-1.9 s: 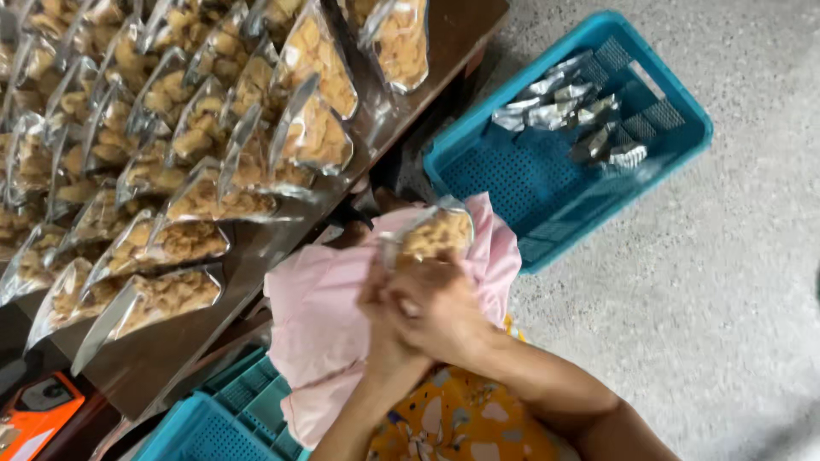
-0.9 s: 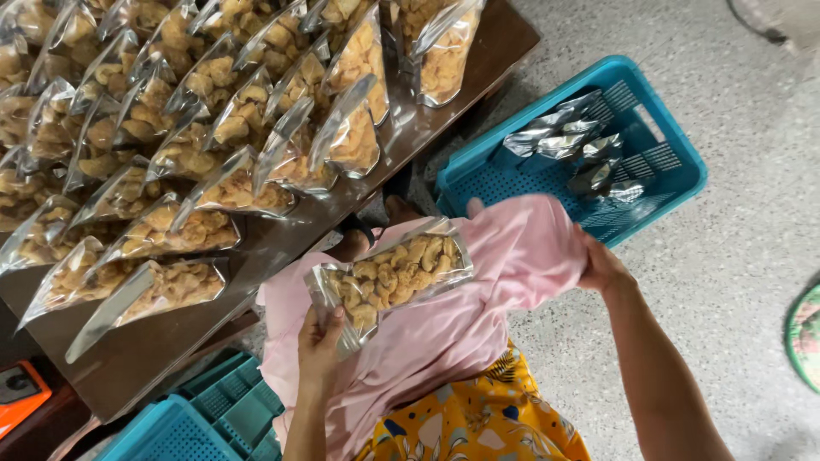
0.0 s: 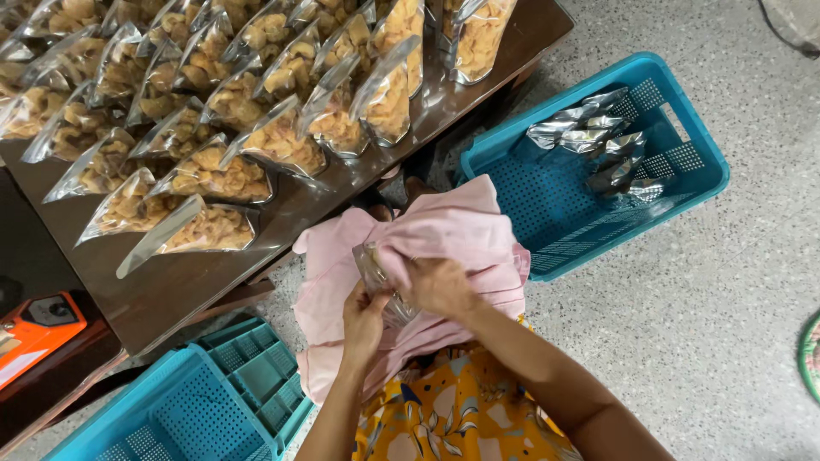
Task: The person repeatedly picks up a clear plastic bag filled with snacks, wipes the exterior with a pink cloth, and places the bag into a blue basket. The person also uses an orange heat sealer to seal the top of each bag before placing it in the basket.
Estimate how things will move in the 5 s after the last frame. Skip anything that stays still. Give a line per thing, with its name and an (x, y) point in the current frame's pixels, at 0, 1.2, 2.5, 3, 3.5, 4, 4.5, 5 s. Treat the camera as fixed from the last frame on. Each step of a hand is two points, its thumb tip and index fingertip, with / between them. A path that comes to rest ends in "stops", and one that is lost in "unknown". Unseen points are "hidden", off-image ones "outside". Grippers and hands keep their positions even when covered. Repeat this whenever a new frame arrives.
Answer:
pink cloth: (416, 269) (431, 297) (416, 273) (463, 263) (372, 278) (364, 268) (360, 272) (466, 282)
clear foil-backed snack bag: (384, 279) (429, 230) (388, 280) (413, 295) (425, 276) (422, 271) (423, 276) (426, 276)
left hand: (386, 285)/(391, 284) (378, 272)/(376, 267) (380, 294)/(383, 286) (400, 310)/(408, 287) (439, 218)/(440, 206) (437, 211)/(437, 206) (434, 216)/(437, 210) (474, 225)/(444, 207)
right hand: (392, 267)/(398, 242) (611, 199)/(580, 205) (396, 264)/(402, 238) (597, 213)/(572, 200) (483, 272)/(507, 277) (481, 267)/(486, 262) (457, 229)/(477, 235) (601, 265)/(598, 264)

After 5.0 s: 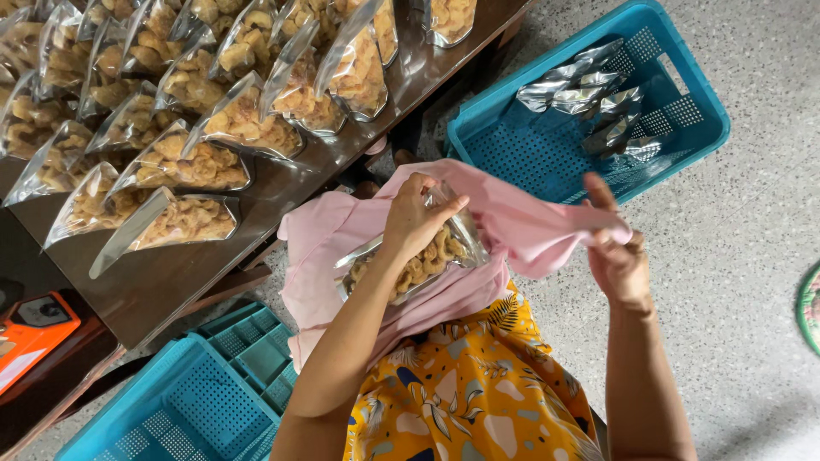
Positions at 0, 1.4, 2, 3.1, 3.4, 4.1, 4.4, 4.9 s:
pink cloth: (442, 275) (346, 253) (350, 258) (415, 245) (432, 265) (354, 267) stops
clear foil-backed snack bag: (416, 256) (419, 259) (416, 260) outside outside outside outside hidden
left hand: (465, 201)/(433, 182) (439, 201)/(438, 195) (442, 190)/(440, 193) outside outside outside outside (113, 72)/(103, 42)
right hand: (597, 239)/(593, 238) (456, 217)/(474, 216) (465, 228)/(465, 221) (486, 193)/(505, 189) (496, 189)/(501, 185) outside outside outside

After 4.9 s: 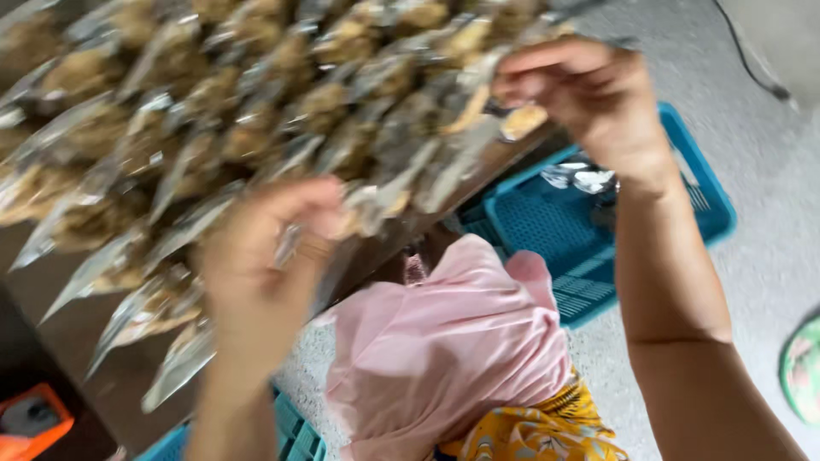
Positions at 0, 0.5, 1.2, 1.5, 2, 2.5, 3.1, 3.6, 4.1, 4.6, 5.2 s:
pink cloth: (442, 352) (442, 352) (442, 352) (442, 352) (423, 357) (446, 332) (503, 304) (440, 346) (444, 297) (460, 319) (437, 284)
clear foil-backed snack bag: (575, 167) (575, 167) (566, 205) (577, 214) (413, 304) (433, 293) (452, 300) (429, 311) (413, 306) (451, 280) (460, 361)
left hand: (332, 215)/(327, 188) (532, 218)/(534, 220) (541, 238)/(522, 215) (589, 281)/(543, 216) (344, 314)/(344, 300) (369, 316)/(369, 301) (408, 321)/(405, 310) (404, 324)/(402, 314) (406, 328)/(408, 321) (410, 313)/(406, 307) (425, 363)/(431, 368)
right hand: (519, 99)/(508, 80) (555, 177)/(552, 164) (568, 202)/(568, 199) (554, 243)/(555, 238) (522, 244)/(524, 248) (671, 238)/(652, 229) (650, 310)/(631, 295) (466, 274)/(460, 261) (458, 361)/(451, 334) (602, 254)/(575, 238) (446, 309)/(448, 297)

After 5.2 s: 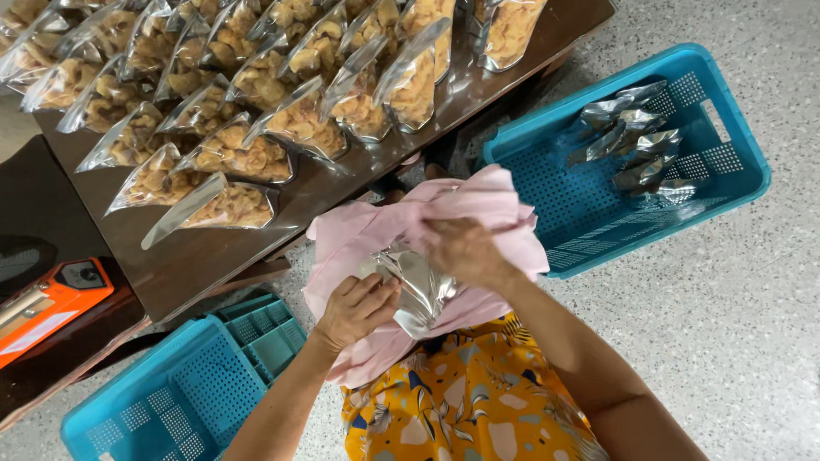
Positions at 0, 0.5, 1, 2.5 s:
pink cloth: (429, 237) (441, 244) (453, 243) (438, 295)
clear foil-backed snack bag: (416, 284) (414, 271) (414, 284) (427, 261)
left hand: (390, 291)/(394, 294) (391, 280)/(391, 285) (399, 269)/(397, 273) (476, 199)/(440, 189)
right hand: (419, 244)/(421, 234) (477, 274)/(468, 247) (535, 189)/(513, 184) (604, 236)/(597, 233)

